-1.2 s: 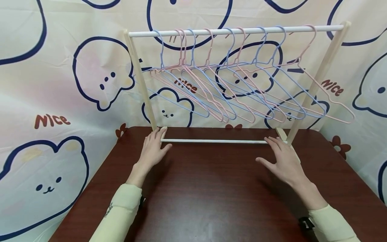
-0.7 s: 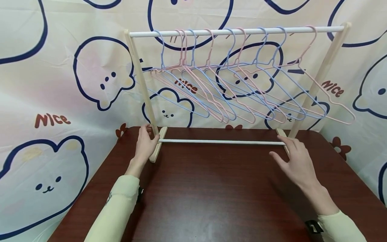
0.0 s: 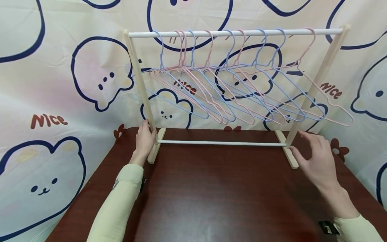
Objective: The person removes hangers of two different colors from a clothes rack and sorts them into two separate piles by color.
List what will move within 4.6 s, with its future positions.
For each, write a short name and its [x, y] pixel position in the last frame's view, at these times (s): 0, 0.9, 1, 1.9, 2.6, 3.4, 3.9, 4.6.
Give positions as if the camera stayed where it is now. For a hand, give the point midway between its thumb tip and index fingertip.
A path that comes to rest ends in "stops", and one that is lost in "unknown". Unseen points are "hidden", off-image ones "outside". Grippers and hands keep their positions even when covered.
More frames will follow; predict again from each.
pink wire hanger: [306, 87] [306, 87] [306, 87] [306, 87] [306, 87] [307, 85] [304, 100] [299, 117]
right hand: [293, 141] [329, 126] [333, 123] [332, 112] [329, 110] [333, 112] [327, 126] [321, 143]

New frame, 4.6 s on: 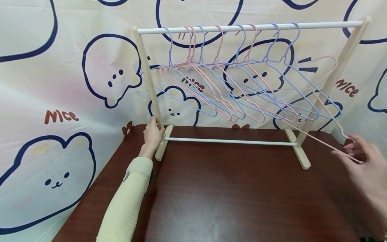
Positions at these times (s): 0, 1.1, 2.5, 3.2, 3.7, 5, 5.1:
pink wire hanger: [312, 116] [282, 148] [266, 177] stops
right hand: [336, 143] [317, 170] [307, 193] [306, 196] [308, 192] [322, 143] [324, 139]

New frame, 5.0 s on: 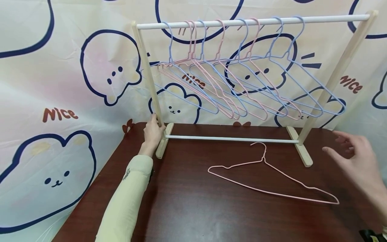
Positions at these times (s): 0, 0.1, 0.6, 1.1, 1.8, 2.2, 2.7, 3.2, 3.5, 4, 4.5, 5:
blue wire hanger: [295, 77] [295, 77] [295, 77] [295, 77] [293, 79] [293, 79] [296, 78] [305, 73] [303, 80] [294, 96] [283, 109] [266, 124]
right hand: [325, 140] [328, 137] [338, 121] [329, 108] [321, 101] [319, 100] [325, 102] [335, 100] [332, 105] [321, 121] [307, 132] [291, 146]

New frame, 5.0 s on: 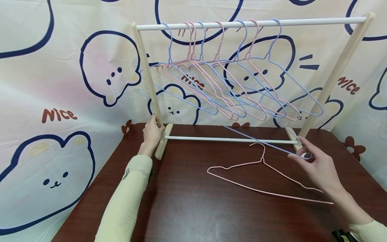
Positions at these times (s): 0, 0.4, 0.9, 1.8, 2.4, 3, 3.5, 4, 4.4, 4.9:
blue wire hanger: [265, 125] [247, 136] [228, 147] [205, 167] [196, 175] [191, 181] stops
right hand: [290, 146] [275, 155] [262, 163] [237, 178] [228, 188] [223, 194] [225, 198] [229, 192] [235, 181] [251, 164]

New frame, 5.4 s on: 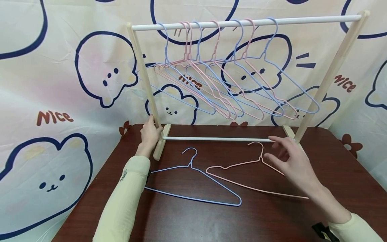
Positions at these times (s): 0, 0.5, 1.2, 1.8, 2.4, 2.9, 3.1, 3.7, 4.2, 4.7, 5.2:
blue wire hanger: [272, 79] [272, 79] [272, 79] [272, 79] [271, 79] [270, 80] [270, 79] [275, 74] [279, 77] [275, 93] [266, 105]
right hand: [263, 148] [282, 131] [306, 113] [306, 103] [298, 97] [296, 98] [296, 97] [301, 97] [305, 104] [298, 118] [292, 127]

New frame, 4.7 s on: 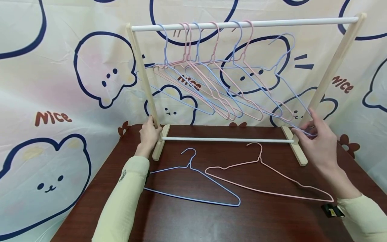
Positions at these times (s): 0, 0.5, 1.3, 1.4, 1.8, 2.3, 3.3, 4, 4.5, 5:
blue wire hanger: [273, 94] [265, 105] [240, 130] [234, 134] [217, 148] [201, 160] [190, 177] [190, 181] stops
right hand: [297, 118] [290, 127] [264, 151] [259, 155] [247, 164] [231, 173] [218, 186] [221, 193] [227, 187] [235, 174]

